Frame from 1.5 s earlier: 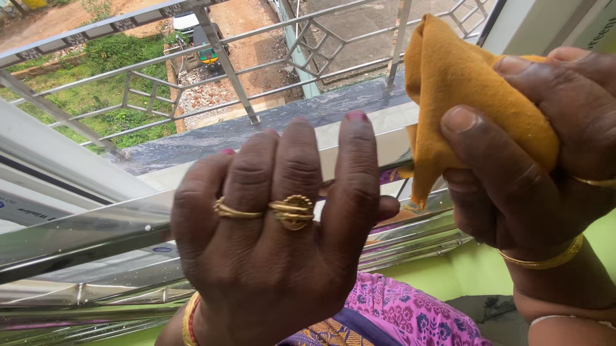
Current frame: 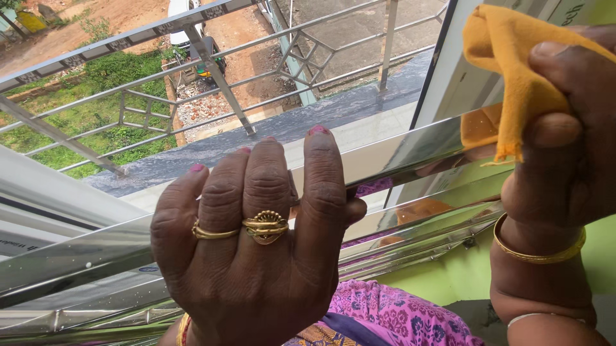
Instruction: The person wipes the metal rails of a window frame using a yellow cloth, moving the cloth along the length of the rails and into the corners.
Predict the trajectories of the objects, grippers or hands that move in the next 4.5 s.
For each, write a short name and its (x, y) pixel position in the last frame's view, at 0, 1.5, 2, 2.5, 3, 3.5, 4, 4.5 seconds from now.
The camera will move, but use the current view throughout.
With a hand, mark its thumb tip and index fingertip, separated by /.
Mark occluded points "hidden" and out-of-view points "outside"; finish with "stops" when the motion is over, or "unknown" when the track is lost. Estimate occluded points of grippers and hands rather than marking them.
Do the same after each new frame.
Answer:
yellow cloth: (515, 67) (364, 131) (360, 147) (341, 142) (279, 155) (305, 145) (345, 133) (380, 122)
left hand: (363, 189)/(310, 131) (288, 219)/(191, 190) (258, 232)/(150, 204) (234, 237)/(151, 198) (220, 231)/(201, 156) (260, 220)/(231, 144) (272, 223)/(251, 154) (286, 209)/(255, 147)
right hand: (535, 139)/(532, 73) (347, 199)/(352, 146) (317, 208)/(314, 158) (317, 197)/(300, 168) (291, 198)/(261, 180) (312, 191)/(279, 160) (323, 180)/(299, 155) (354, 176)/(346, 141)

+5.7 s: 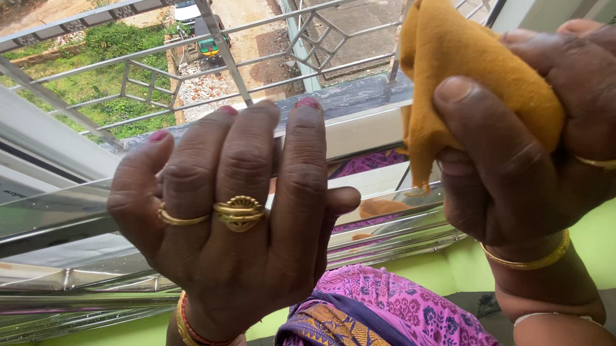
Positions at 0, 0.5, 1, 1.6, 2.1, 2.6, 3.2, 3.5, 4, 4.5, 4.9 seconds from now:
yellow cloth: (467, 72) (473, 74) (487, 74) (437, 108) (415, 126) (419, 105) (359, 105) (329, 116) (290, 109) (369, 86) (367, 93)
left hand: (360, 180)/(311, 105) (377, 177)/(328, 107) (395, 166)/(353, 96) (335, 185)/(293, 137) (302, 196)/(252, 142) (261, 193)/(201, 137) (238, 189)/(178, 141) (225, 192)/(189, 135) (215, 191)/(190, 124) (252, 176)/(224, 112) (296, 150)/(273, 100)
right hand: (424, 153)/(424, 108) (437, 149)/(449, 105) (487, 153)/(507, 89) (402, 179)/(403, 137) (382, 204)/(371, 170) (361, 174)/(349, 147) (349, 158)/(327, 130) (324, 170)/(287, 146) (319, 168)/(273, 139) (338, 146)/(323, 114) (355, 146)/(346, 113)

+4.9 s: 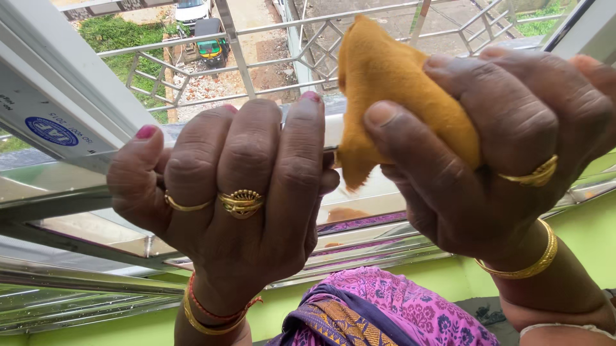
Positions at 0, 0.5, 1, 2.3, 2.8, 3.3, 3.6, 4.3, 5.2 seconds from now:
yellow cloth: (399, 91) (468, 68) (568, 68) (241, 122) (297, 173) (336, 208) (317, 231) (379, 221) (361, 297)
left hand: (325, 148)/(303, 95) (336, 156)/(303, 98) (304, 158)/(279, 111) (290, 260)/(287, 229) (254, 321)/(233, 294) (248, 302)/(229, 277) (251, 276)/(226, 245) (226, 287)/(194, 250) (230, 330)/(210, 307)
right hand: (382, 146)/(376, 112) (421, 136)/(424, 90) (592, 104)/(568, 50) (303, 136)/(276, 117) unknown

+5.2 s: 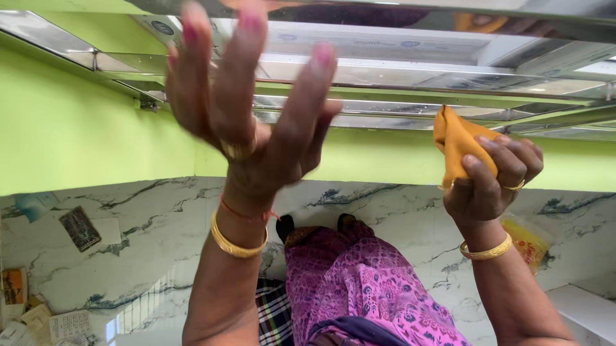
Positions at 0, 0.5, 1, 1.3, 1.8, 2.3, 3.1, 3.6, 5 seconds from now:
yellow cloth: (460, 142) (458, 64) (357, 40) (355, 40) (373, 42) (372, 40) (414, 43) (451, 50) (504, 49)
left hand: (331, 112)/(315, 74) (294, 84)/(265, 48) (313, 60)/(300, 12) (293, 66)/(288, 18) (304, 66)/(288, 22) (311, 63)/(299, 29) (365, 61)/(351, 25) (373, 69)/(387, 30) (389, 60)/(400, 20)
right hand: (463, 171)/(468, 159) (448, 92)/(453, 67) (363, 73)/(356, 38) (348, 72)/(338, 34) (359, 76)/(351, 33) (354, 73)/(356, 33) (411, 65)/(426, 27) (456, 70)/(467, 36) (503, 65)/(504, 37)

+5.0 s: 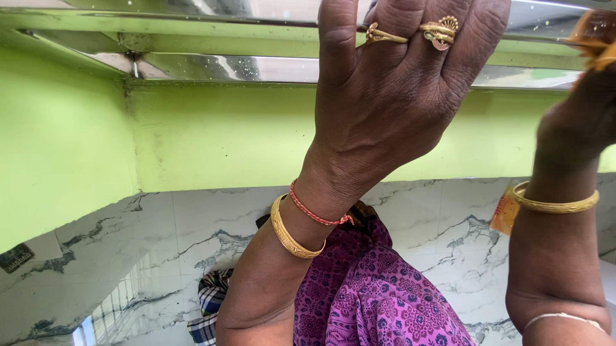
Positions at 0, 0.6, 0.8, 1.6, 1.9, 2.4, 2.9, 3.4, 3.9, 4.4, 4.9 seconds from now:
yellow cloth: (599, 43) (507, 27) (469, 29) (374, 28) (407, 27) (419, 33) (520, 42) (601, 56) outside (546, 24) outside
left hand: (450, 43)/outside (373, 54)/outside (372, 62)/outside (322, 59)/outside (329, 58)/outside (334, 49)/outside (363, 71)/(329, 22) (407, 70)/(375, 34) (445, 155)/(449, 118) (335, 32)/outside (354, 48)/outside
right hand: (591, 67)/(604, 24) (505, 62)/(530, 7) (466, 59)/outside (379, 69)/outside (410, 61)/(412, 2) (409, 70)/(410, 18) (516, 91)/(526, 46) (602, 103)/(605, 58) (556, 198)/(596, 177) (485, 109)/(540, 5) (394, 85)/outside

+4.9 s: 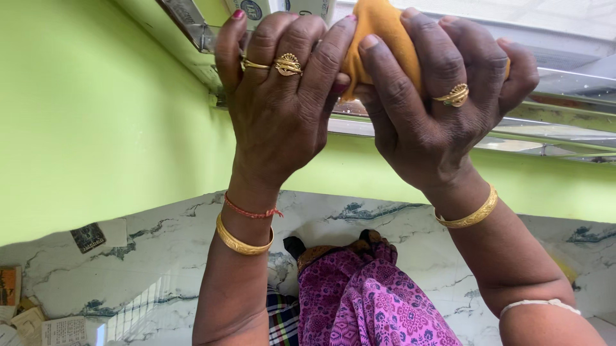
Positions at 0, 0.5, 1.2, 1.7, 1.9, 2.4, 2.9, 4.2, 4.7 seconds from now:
yellow cloth: (383, 40) (416, 44) (513, 50) (583, 65) outside (540, 63) (527, 61) (379, 48) (387, 51)
left hand: (341, 70)/(342, 11) (366, 67)/(373, 22) (363, 71)/(367, 22) (444, 92)/(433, 45) (436, 88)/(425, 44) (433, 90)/(435, 49) (421, 89)/(400, 41) (342, 68)/(339, 22) (345, 72)/(345, 19)
right hand: (368, 91)/(376, 42) (392, 92)/(409, 43) (484, 102)/(497, 60) (553, 115)/(577, 73) outside (514, 111)/(529, 66) (502, 113)/(522, 66) (375, 84)/(377, 43) (387, 89)/(384, 51)

